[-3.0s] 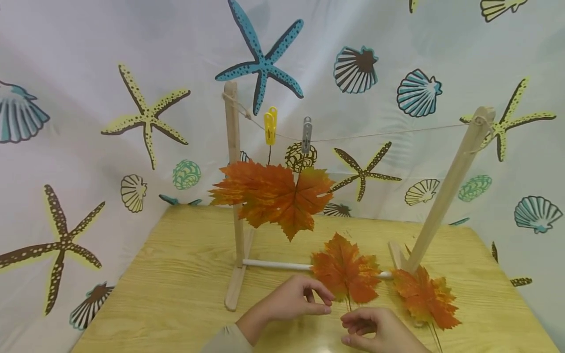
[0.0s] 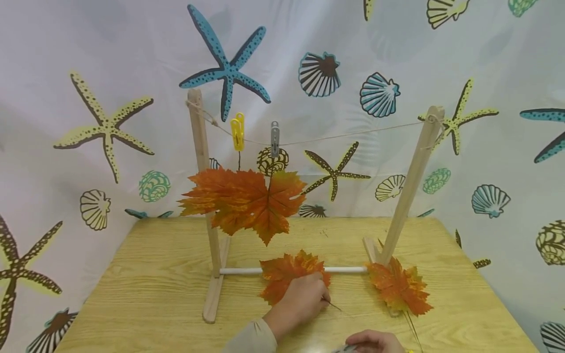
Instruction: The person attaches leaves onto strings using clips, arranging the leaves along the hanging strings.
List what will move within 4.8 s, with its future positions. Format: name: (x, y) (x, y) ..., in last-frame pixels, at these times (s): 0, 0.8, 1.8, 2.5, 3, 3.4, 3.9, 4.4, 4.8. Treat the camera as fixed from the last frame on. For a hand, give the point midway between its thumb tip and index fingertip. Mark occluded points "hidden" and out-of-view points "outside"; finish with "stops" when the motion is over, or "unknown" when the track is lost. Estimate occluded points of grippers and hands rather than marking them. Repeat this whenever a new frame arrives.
orange maple leaf: (292, 274) (299, 329) (312, 316) (311, 291) (311, 268) (311, 259) (309, 248) (311, 233) (309, 221)
grey clothespin: (345, 349) (350, 333) (349, 296) (344, 265) (337, 238) (333, 220) (329, 200) (328, 174) (324, 161)
left hand: (310, 291) (312, 290) (307, 264) (306, 242) (300, 222) (301, 214) (300, 206) (301, 192) (299, 180)
right hand: (328, 327) (331, 308) (327, 273) (322, 247) (316, 224) (311, 210) (308, 195) (307, 169) (306, 156)

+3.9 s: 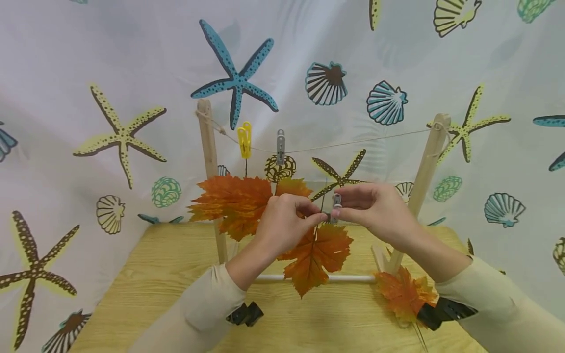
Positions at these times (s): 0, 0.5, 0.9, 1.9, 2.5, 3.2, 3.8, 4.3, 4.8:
orange maple leaf: (315, 254) (318, 240) (315, 227) (314, 213) (314, 209) (312, 207) (315, 217) stops
grey clothespin: (335, 207) (334, 181) (330, 168) (321, 137) (320, 141) (318, 145) (317, 152) stops
left hand: (306, 212) (307, 198) (306, 186) (303, 176) (302, 169) (302, 170) (302, 179) (299, 179) (299, 198)
right hand: (314, 201) (313, 176) (312, 163) (302, 133) (301, 137) (299, 141) (297, 147) (310, 145) (323, 168)

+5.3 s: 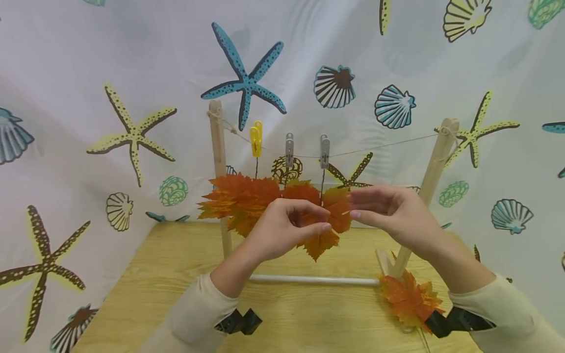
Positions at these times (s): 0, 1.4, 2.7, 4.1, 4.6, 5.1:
orange maple leaf: (411, 301) (411, 301) (411, 301) (425, 287) (423, 294) (410, 300)
left hand: (310, 219) (325, 285) (383, 308) (397, 315) (388, 324) (361, 300)
right hand: (331, 203) (338, 283) (388, 329) outside outside (389, 335)

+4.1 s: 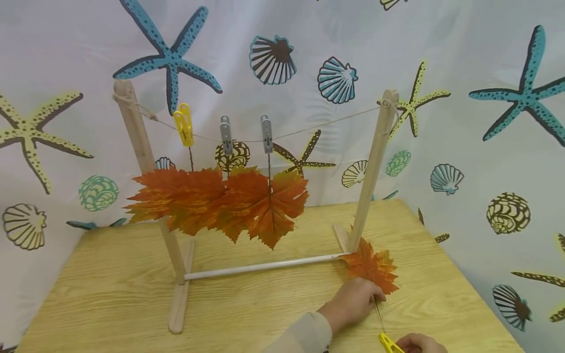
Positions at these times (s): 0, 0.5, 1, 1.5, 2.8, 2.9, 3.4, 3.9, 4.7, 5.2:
orange maple leaf: (371, 267) (370, 278) (358, 287) (344, 310) (318, 290) (316, 281) (321, 242) (318, 217) (310, 196) (304, 193)
yellow clothespin: (390, 344) (380, 343) (366, 327) (350, 316) (341, 255) (339, 248) (340, 203) (334, 162) (326, 86) (320, 113)
left hand: (354, 288) (345, 299) (319, 281) (306, 262) (306, 234) (306, 228) (305, 194) (300, 166) (296, 146) (295, 150)
right hand: (368, 333) (361, 327) (347, 309) (333, 297) (317, 238) (316, 233) (316, 193) (312, 155) (303, 90) (298, 110)

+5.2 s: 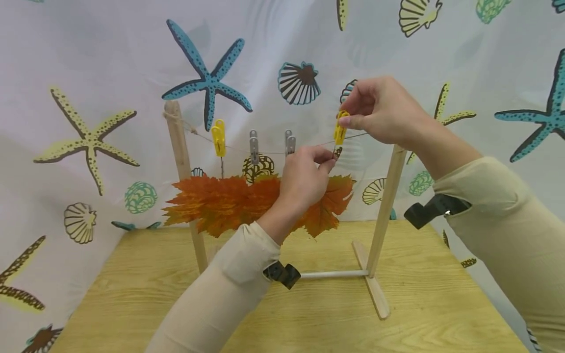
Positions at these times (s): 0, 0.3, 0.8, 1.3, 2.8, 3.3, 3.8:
yellow clothespin: (341, 128) (339, 131) (342, 132) (339, 138) (336, 142) stops
left hand: (317, 162) (316, 164) (314, 163) (320, 159) (315, 164) (306, 186) unknown
right hand: (321, 125) (320, 128) (324, 127) (320, 135) (325, 135) (325, 167) unknown

